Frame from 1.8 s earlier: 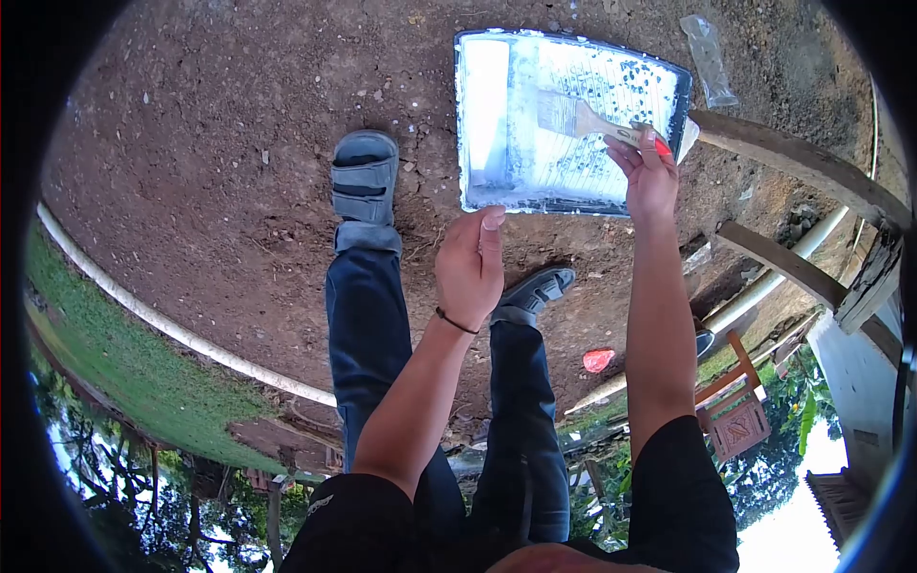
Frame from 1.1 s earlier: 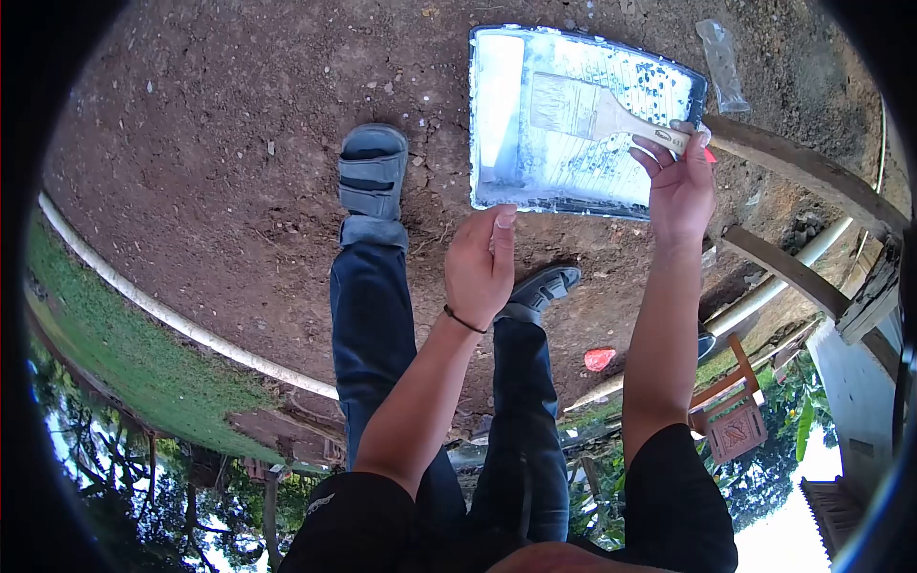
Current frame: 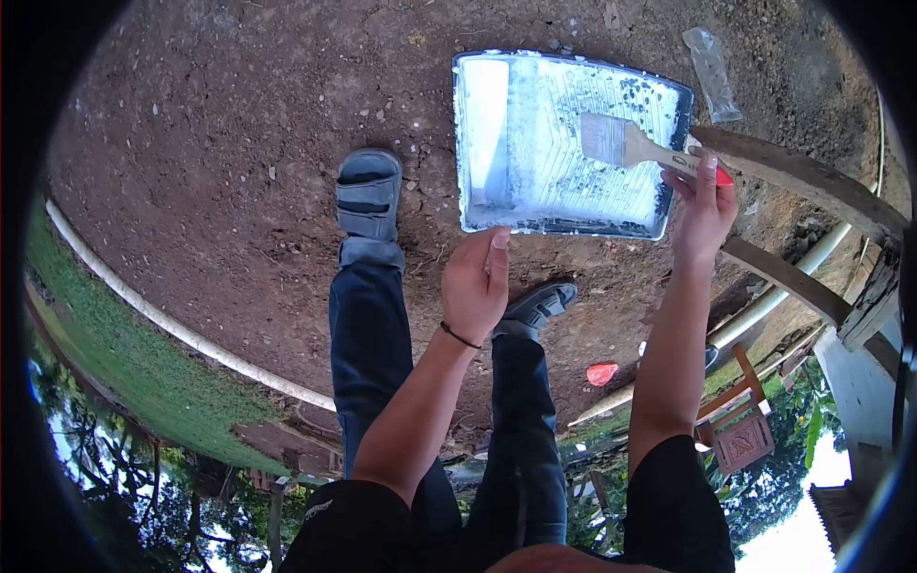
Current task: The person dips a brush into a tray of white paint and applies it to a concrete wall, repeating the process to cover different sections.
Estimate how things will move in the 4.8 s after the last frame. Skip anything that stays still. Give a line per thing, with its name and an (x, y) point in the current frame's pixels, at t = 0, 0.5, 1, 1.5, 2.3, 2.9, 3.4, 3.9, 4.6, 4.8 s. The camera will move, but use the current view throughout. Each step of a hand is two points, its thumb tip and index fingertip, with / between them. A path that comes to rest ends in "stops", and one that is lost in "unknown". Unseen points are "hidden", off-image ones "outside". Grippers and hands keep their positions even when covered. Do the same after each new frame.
paintbrush with red-tipped wooden handle: (642, 148) (669, 209) (777, 521) hidden hidden hidden hidden hidden hidden hidden
right hand: (711, 157)/(692, 151) (711, 250)/(693, 236) (742, 539)/(755, 517) unknown

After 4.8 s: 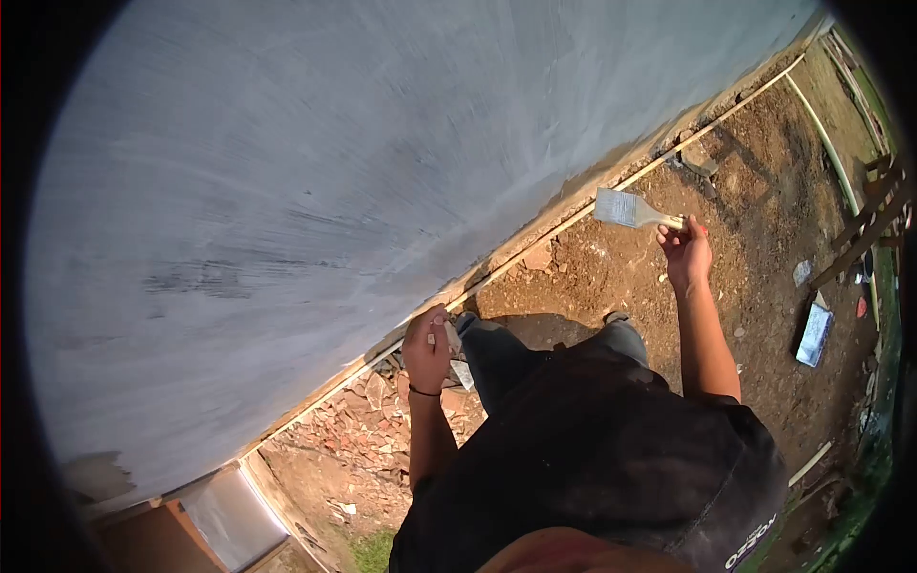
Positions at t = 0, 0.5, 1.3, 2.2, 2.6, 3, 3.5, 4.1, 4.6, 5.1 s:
paintbrush with red-tipped wooden handle: (645, 215) (629, 270) (599, 229) (593, 206) (598, 212) (600, 215) (585, 223) (564, 224) stops
left hand: (438, 320)/(441, 310) (479, 236)/(496, 224) (538, 171)/(547, 149) (512, 142)/(513, 103) (511, 137)/(511, 102) (512, 137)/(517, 105) (516, 141)/(525, 111) (518, 140)/(532, 113) (528, 140)/(546, 119) (539, 147)/(558, 128)
right hand: (692, 217)/(679, 218) (662, 308)/(651, 298) (617, 254)/(611, 250) (598, 221)/(597, 219) (603, 231)/(601, 228) (604, 232)/(604, 231) (587, 238)/(589, 238) (567, 237)/(568, 237) stops

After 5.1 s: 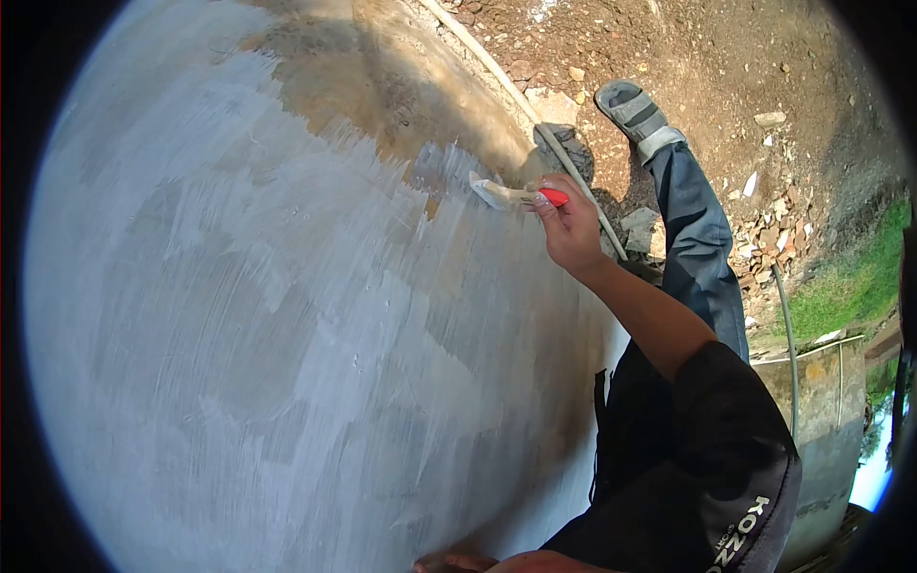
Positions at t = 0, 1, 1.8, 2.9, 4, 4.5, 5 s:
paintbrush with red-tipped wooden handle: (509, 195) (488, 135) (491, 105) (489, 107) (433, 126) (442, 103) (440, 108)
left hand: (445, 529)/(409, 526) (483, 390)/(452, 368) (476, 390)/(445, 370) (475, 387)/(444, 369) unknown
right hand: (541, 194)/(534, 184) (546, 102)/(531, 102) (542, 74)/(531, 74) (533, 82)/(522, 84) (464, 104)/(457, 97) (501, 58)/(483, 64) (458, 105)/(459, 87)

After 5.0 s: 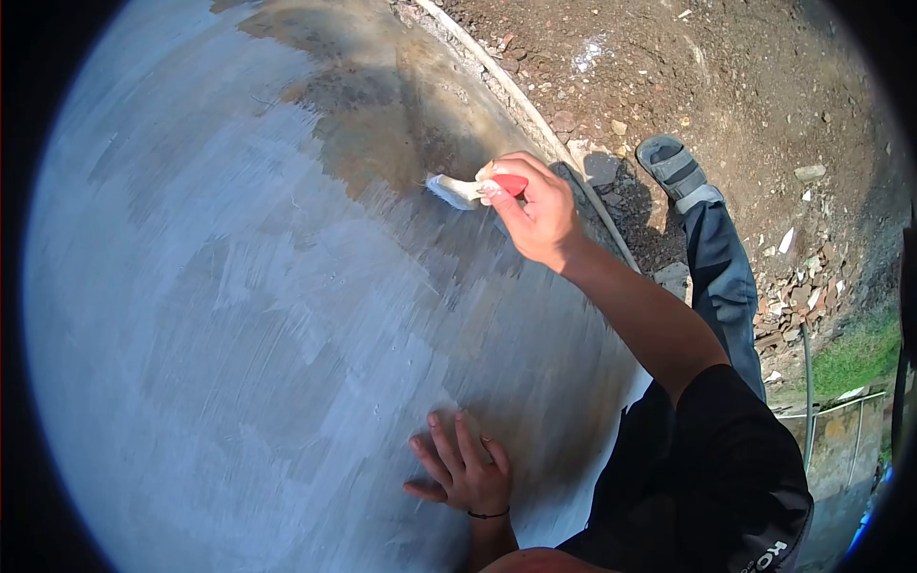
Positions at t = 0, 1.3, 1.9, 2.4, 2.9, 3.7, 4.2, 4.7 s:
paintbrush with red-tipped wooden handle: (470, 191) (534, 161) (516, 221) (459, 544) hidden hidden hidden hidden
left hand: (478, 439)/(454, 420) (479, 436)/(452, 419) (611, 435)/(601, 413) (770, 404)/(758, 394) (839, 507)/(832, 505) unknown
right hand: (487, 189)/(489, 169) (579, 148)/(568, 147) (568, 186)/(554, 187) (492, 572)/(478, 548) unknown

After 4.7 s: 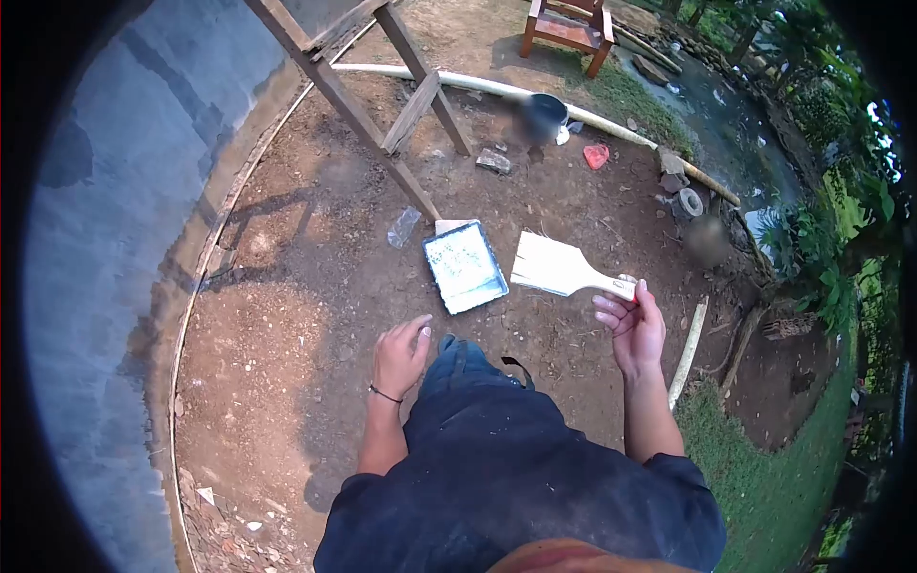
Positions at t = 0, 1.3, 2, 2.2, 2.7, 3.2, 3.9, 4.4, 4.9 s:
paintbrush with red-tipped wooden handle: (577, 274) (488, 273) (479, 291) (469, 294) (454, 295) (462, 297) (483, 285) (482, 268) (481, 273)
left hand: (427, 331)/(429, 319) (495, 310)/(490, 308) (489, 310)/(481, 308) (483, 309)/(476, 307) (478, 312)/(470, 310) (480, 311)/(474, 308) (489, 309)/(482, 305) (493, 308)/(489, 304) unknown
right hand: (643, 284)/(617, 280) (492, 265)/(495, 265) (481, 293)/(481, 290) (471, 292)/(472, 288) (458, 290)/(459, 289) (468, 292)/(469, 291) (493, 276)/(494, 277) (495, 250)/(489, 254) (495, 257)/(492, 261)

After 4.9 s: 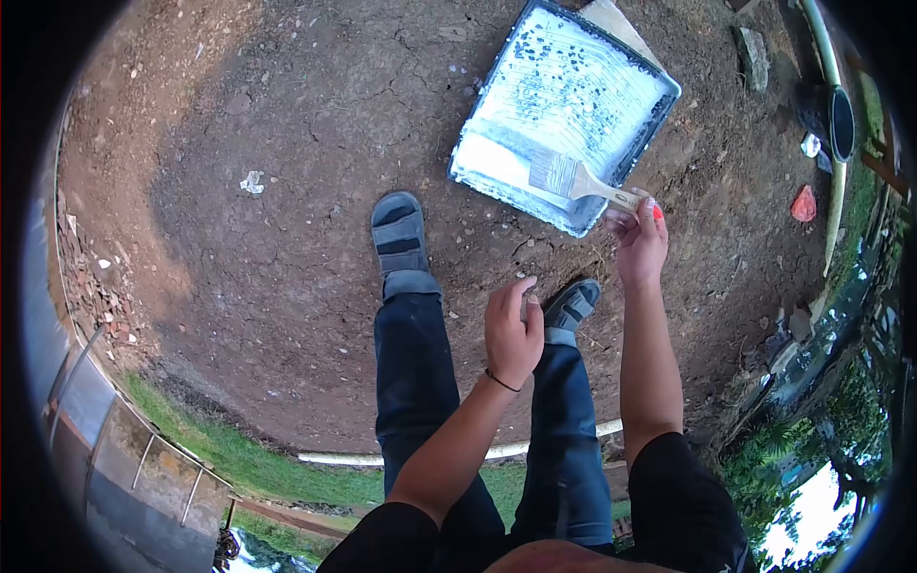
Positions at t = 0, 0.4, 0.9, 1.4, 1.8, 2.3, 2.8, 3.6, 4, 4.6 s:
paintbrush with red-tipped wooden handle: (586, 182) (604, 147) (690, 207) (812, 552) hidden hidden hidden hidden hidden hidden
right hand: (647, 199)/(631, 191) (660, 177)/(644, 171) (751, 249)/(730, 241) (830, 533)/(817, 528) unknown

